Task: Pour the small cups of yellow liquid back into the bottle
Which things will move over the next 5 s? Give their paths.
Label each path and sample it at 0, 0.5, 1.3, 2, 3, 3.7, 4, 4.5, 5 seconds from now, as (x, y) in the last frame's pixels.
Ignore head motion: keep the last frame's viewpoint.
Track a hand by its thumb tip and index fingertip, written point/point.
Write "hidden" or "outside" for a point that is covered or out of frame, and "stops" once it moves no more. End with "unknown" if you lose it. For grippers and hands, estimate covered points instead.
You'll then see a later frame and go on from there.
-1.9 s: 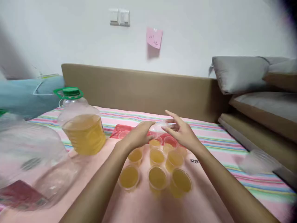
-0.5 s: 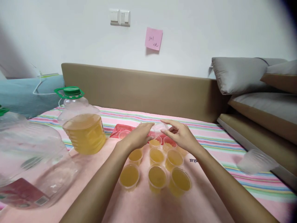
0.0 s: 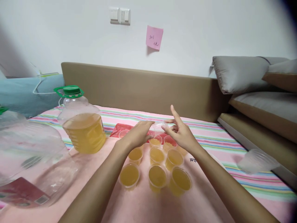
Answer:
right hand: (163, 127)/(172, 106) (166, 122)/(167, 115) (162, 130)/(165, 111) (162, 129)/(159, 117) (164, 127)/(173, 104) (163, 127)/(162, 114) (164, 127)/(161, 117) (164, 126)/(162, 115) (165, 126)/(170, 106)

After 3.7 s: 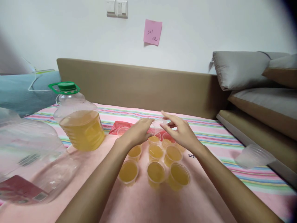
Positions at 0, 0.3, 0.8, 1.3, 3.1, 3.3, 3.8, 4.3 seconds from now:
small clear plastic cup: (157, 125) (157, 124) (157, 125) (158, 124) outside outside (282, 156) (282, 160)
left hand: (152, 133)/(156, 121) (152, 133)/(156, 119) (152, 135)/(156, 118) (152, 134)/(156, 116) (169, 121)/(178, 101) (170, 117)/(169, 116) (165, 117)/(161, 122) (168, 119)/(162, 122)
right hand: (161, 124)/(160, 111) (162, 124)/(159, 113) (162, 123)/(160, 112) (163, 123)/(169, 103) (264, 126)/outside (269, 134)/outside (254, 141)/(282, 135) unknown

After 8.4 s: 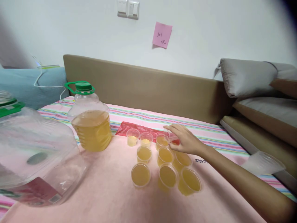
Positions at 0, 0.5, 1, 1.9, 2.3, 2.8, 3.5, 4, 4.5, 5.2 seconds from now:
small clear plastic cup: (172, 138) (172, 137) (173, 136) (169, 128) stops
right hand: (172, 143)/(163, 129) (172, 141)/(159, 129) (173, 139)/(159, 128) (173, 136)/(164, 122) (178, 126)/(176, 115) (177, 126)/(183, 106) (176, 128)/(174, 115) (176, 127)/(175, 114) (176, 128)/(188, 105) (177, 126)/(182, 109)

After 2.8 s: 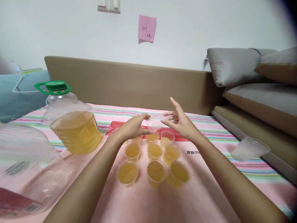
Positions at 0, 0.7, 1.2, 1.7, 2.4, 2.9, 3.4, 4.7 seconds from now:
right hand: (162, 120)/(169, 100) (161, 123)/(160, 110) (162, 122)/(161, 108) (161, 122)/(173, 98) (163, 121)/(167, 103) (162, 120)/(161, 110) (163, 119)/(169, 101) (162, 121)/(174, 98)

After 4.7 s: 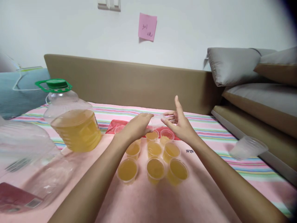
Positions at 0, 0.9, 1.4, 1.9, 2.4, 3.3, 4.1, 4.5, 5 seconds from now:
small clear plastic cup: (157, 121) (157, 118) (158, 119) (158, 123) (158, 121) (154, 120) (159, 124) (165, 125) (182, 117)
left hand: (150, 129)/(154, 116) (152, 131)/(155, 110) (151, 132)/(155, 108) (157, 124)/(153, 109) (151, 129)/(153, 115) (149, 133)/(150, 112) (149, 128)/(159, 110) (150, 127)/(171, 113) (162, 129)/(173, 106)
right hand: (162, 119)/(174, 97) (161, 120)/(167, 98) (162, 123)/(164, 109) (163, 122)/(166, 109) (164, 117)/(172, 101) (160, 125)/(164, 100) (158, 129)/(166, 105) (153, 129)/(166, 105) (172, 118)/(186, 97)

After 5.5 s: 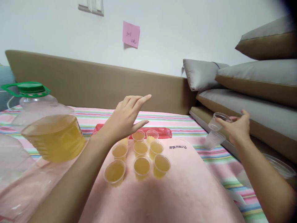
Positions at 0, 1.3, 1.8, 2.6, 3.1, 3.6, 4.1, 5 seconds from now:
small clear plastic cup: (105, 137) (105, 137) (105, 137) (97, 135) (135, 98) (167, 122) (158, 130) (156, 132)
left hand: (147, 120)/(151, 97) (138, 111)/(129, 118) (79, 116)/(85, 135) (72, 141)/(75, 157) (76, 141)/(78, 154) (89, 139)/(85, 156) stops

